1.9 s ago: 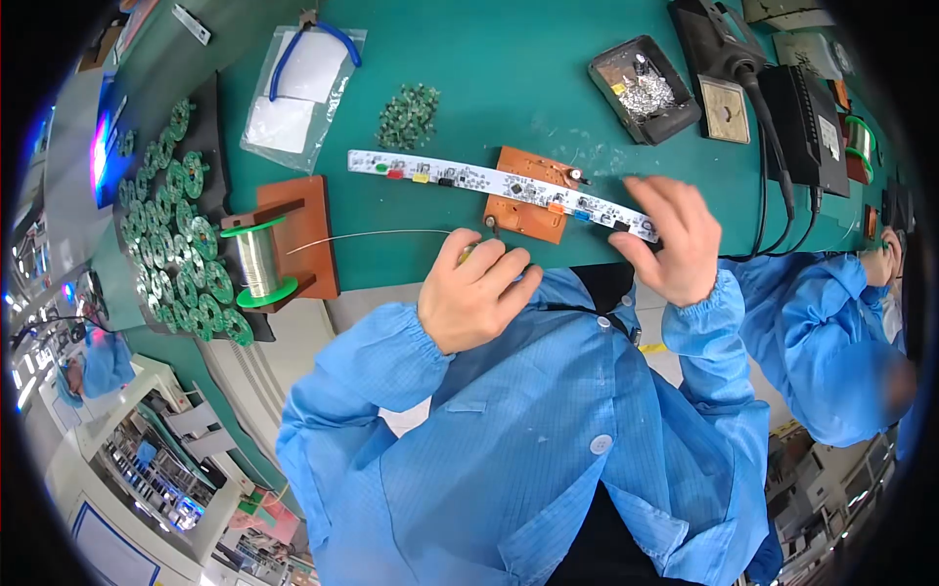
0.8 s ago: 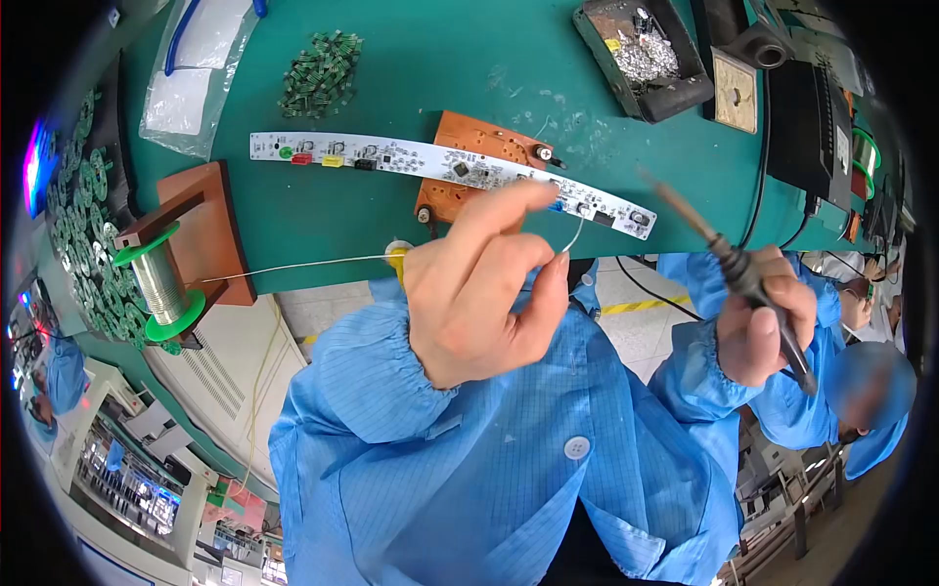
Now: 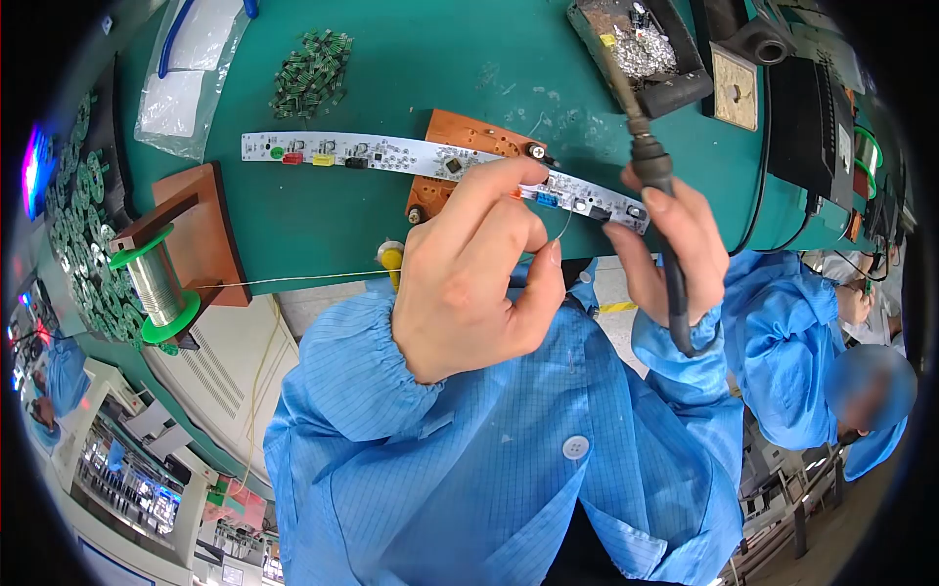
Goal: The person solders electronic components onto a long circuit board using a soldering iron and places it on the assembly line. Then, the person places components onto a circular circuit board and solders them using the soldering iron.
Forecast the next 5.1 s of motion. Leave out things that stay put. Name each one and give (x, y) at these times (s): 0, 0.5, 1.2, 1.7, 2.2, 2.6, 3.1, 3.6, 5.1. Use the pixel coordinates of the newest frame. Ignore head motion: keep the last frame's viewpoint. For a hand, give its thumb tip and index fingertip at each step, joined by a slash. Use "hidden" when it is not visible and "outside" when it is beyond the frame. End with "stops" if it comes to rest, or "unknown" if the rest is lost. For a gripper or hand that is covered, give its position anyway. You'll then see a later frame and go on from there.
long white circuit board: (452, 166) (387, 184) (384, 176) (386, 175) (387, 173) (388, 174) (391, 172) hidden (391, 200)
black soldering iron: (651, 164) (590, 166) (622, 203) (640, 238) (653, 209) (655, 201) (659, 201) (689, 139) (669, 181)
solder wire: (374, 272) (338, 301) (325, 301) (326, 303) (325, 301) (325, 302) (326, 302) hidden (308, 303)
left hand: (533, 245)/(526, 244) (498, 271)/(483, 276) (484, 244)/(475, 248) (486, 246)/(477, 251) (491, 240)/(479, 246) (491, 240)/(478, 246) (487, 232)/(482, 236) unknown
right hand: (615, 230)/(656, 185) (554, 227)/(591, 198) (606, 294)/(634, 224) (692, 281)/(671, 235) (709, 223)/(681, 198) (709, 220)/(678, 185) (715, 217)/(686, 184) (686, 213)/(710, 156) (593, 261)/(679, 208)

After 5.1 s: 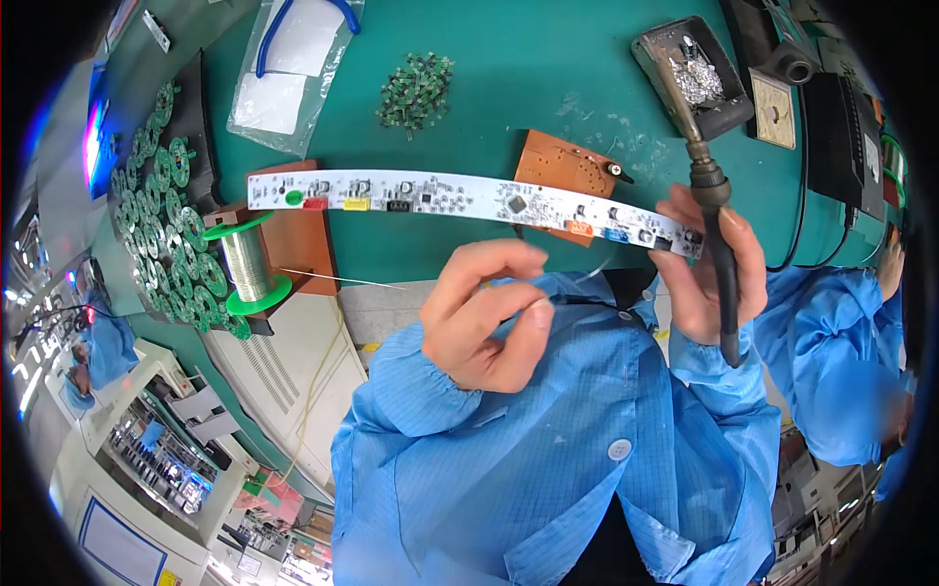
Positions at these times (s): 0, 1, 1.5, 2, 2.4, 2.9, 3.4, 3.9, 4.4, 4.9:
long white circuit board: (491, 199) (533, 241) (553, 244) (591, 231) (604, 231) (541, 223) (583, 254) outside outside hidden
black soldering iron: (710, 186) (802, 234) (830, 257) (825, 205) (813, 175) (832, 219) (830, 189) (846, 188) (802, 206) (794, 194)
solder wire: (403, 287) (570, 279) stops
left hand: (540, 299)/(534, 297) (237, 294)/(300, 212) (261, 266)/(290, 176) (327, 291)/(337, 200) (369, 321)/(362, 248) (297, 258)/(291, 190) (296, 331)/(335, 305) (191, 12)/(231, 7) outside unknown
right hand: (654, 258)/(718, 206) (734, 250)/(801, 262) (730, 268)/(834, 287) (764, 238)/(827, 224) (755, 210)/(815, 190) (748, 294)/(851, 243) (811, 264)/(840, 187) (823, 248)/(850, 198) (776, 258)/(807, 215) (764, 240)/(797, 204)

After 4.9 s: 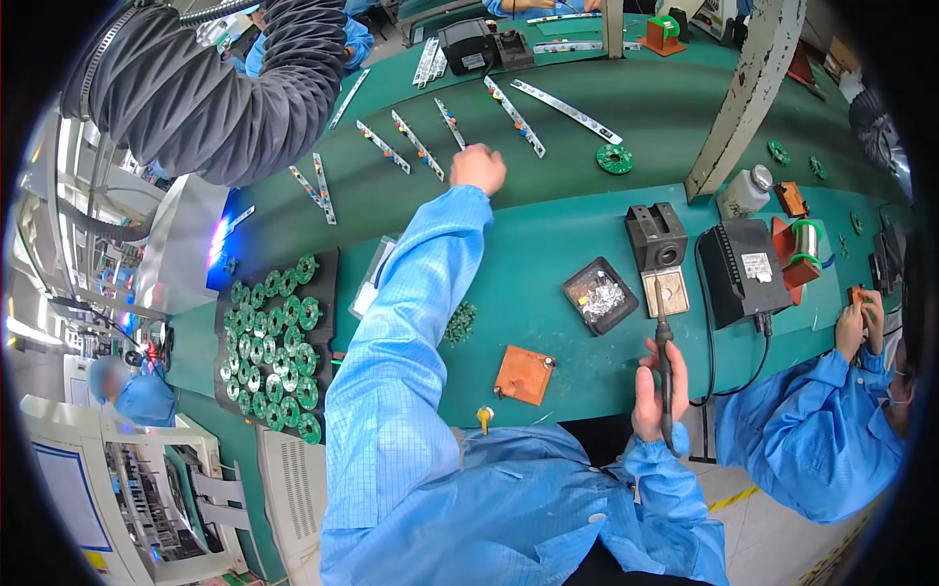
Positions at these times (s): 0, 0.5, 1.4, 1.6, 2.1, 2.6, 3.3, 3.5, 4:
black soldering iron: (663, 337) (656, 330) (677, 264) (671, 255) stops
long white circuit board: (515, 117) (515, 112) (522, 145) stops
left hand: (496, 155)/(486, 154) (554, 152)/(541, 143) (510, 367)/(510, 310) (509, 411)/(514, 352) (519, 399)/(501, 356) (511, 395)/(504, 391) (509, 397)/(504, 388) (484, 399)/(479, 391) (467, 336)/(464, 333)
right hand: (642, 373)/(667, 342) (636, 360)/(659, 331) (681, 285)/(686, 264) (679, 273)/(678, 255) (561, 363)/(560, 347) (560, 355)/(555, 347) (557, 358)/(551, 349) (556, 357)/(551, 345) (560, 357)/(556, 344)

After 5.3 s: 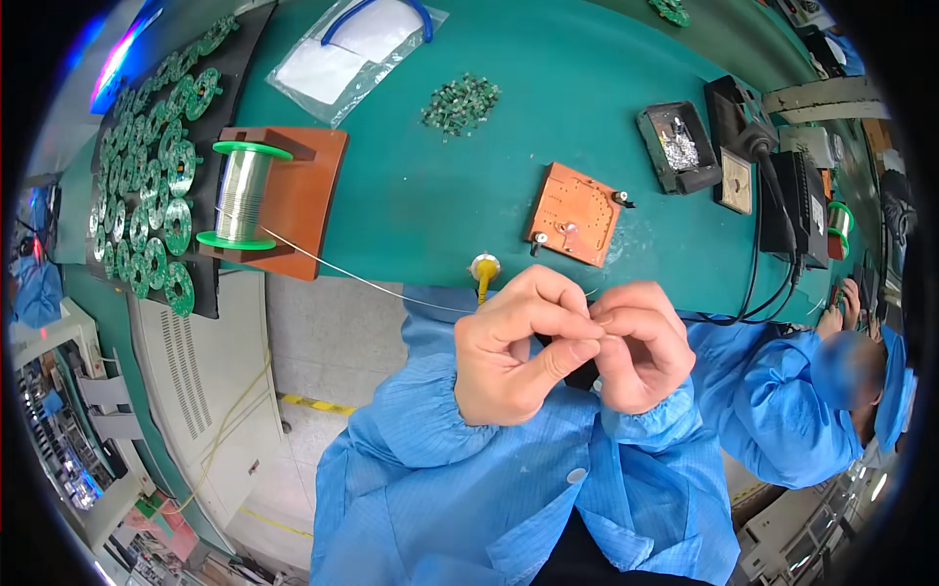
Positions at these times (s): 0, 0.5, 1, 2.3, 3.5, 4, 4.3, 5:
orange square jig: (574, 215) (574, 215) (574, 215) (572, 211) (574, 196) (574, 196) (574, 196) (584, 203)
tiny green component: (599, 331) (578, 330) (596, 245) hidden hidden hidden hidden hidden
round green circuit board: hidden hidden hidden hidden (193, 310) (555, 278) (600, 256) (650, 213)
left hand: (592, 349)/(586, 332) (566, 347)/(565, 328) (545, 302)/(538, 276) (508, 307)/(497, 286) (226, 325)/(189, 320) (491, 269)/(554, 245) (561, 283)/(576, 252) (587, 244)/(587, 168)
right hand: (587, 334)/(601, 319) (576, 321)/(585, 321) (594, 259)/(600, 255) (575, 258)/(578, 232) (583, 240)/(607, 172) (611, 287)/(602, 237) (645, 259)/(632, 195) (686, 205)/(663, 168)

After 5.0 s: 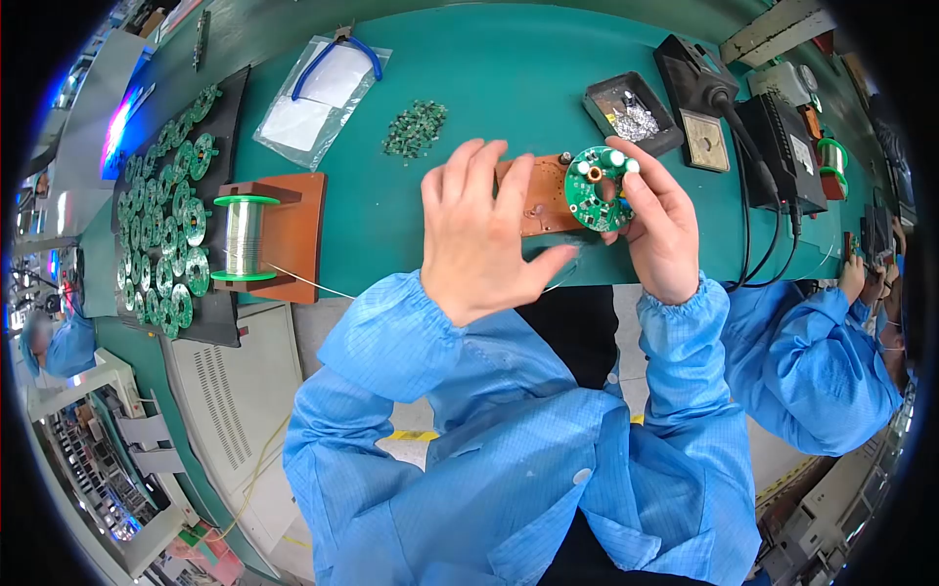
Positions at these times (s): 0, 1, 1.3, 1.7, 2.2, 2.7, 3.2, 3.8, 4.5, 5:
round green circuit board: (602, 189) (552, 187) (550, 190) (543, 191) stops
left hand: (547, 234)/(526, 161) (529, 183)/(526, 174) (527, 191)/(520, 177) (523, 187)/(517, 175) (521, 189)/(514, 174) (525, 191)/(514, 170) (524, 194)/(511, 169) (523, 191)/(515, 167) (518, 191)/(513, 167) (518, 184)/(520, 167)
right hand: (633, 172)/(608, 141) (564, 195)/(568, 144) (563, 200)/(569, 155) (557, 198)/(561, 162) (559, 189)/(560, 162) (566, 191)/(563, 162) (565, 195)/(562, 165) (565, 192)/(563, 164) (564, 193)/(561, 162) (571, 199)/(569, 174)

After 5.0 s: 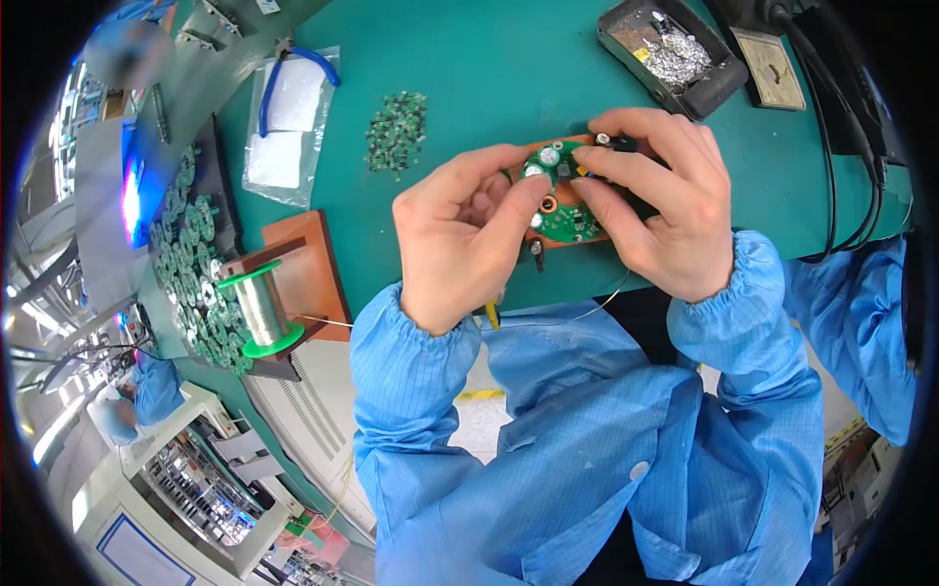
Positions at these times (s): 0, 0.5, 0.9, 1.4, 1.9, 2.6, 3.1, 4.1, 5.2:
solder wire: (337, 322) (337, 322) (337, 322) (337, 322) (337, 322) (337, 322) (337, 322) (398, 361) (413, 378)
orange square jig: (565, 192) (565, 192) (565, 192) (569, 202) (572, 218) (573, 206) (595, 211) (571, 222) (571, 222)
round green circuit board: (563, 193) (569, 202) (573, 204) (568, 201) (578, 220) (575, 209) (593, 212) (572, 221) (572, 221)
left hand: (529, 182)/(526, 159) (516, 275)/(545, 261) (540, 258)/(557, 248) (535, 237)/(523, 194) (593, 256)/(561, 176) (590, 249)/(565, 170) (608, 254)/(587, 181) (524, 389)/(534, 384) (542, 403)/(556, 402)
right hand: (605, 188)/(594, 158) (597, 198)/(572, 168) (596, 200)/(575, 170) (613, 242)/(611, 203) (672, 261)/(630, 236) (644, 233)/(634, 219) (674, 233)/(673, 217) (823, 220)/(800, 224) unknown

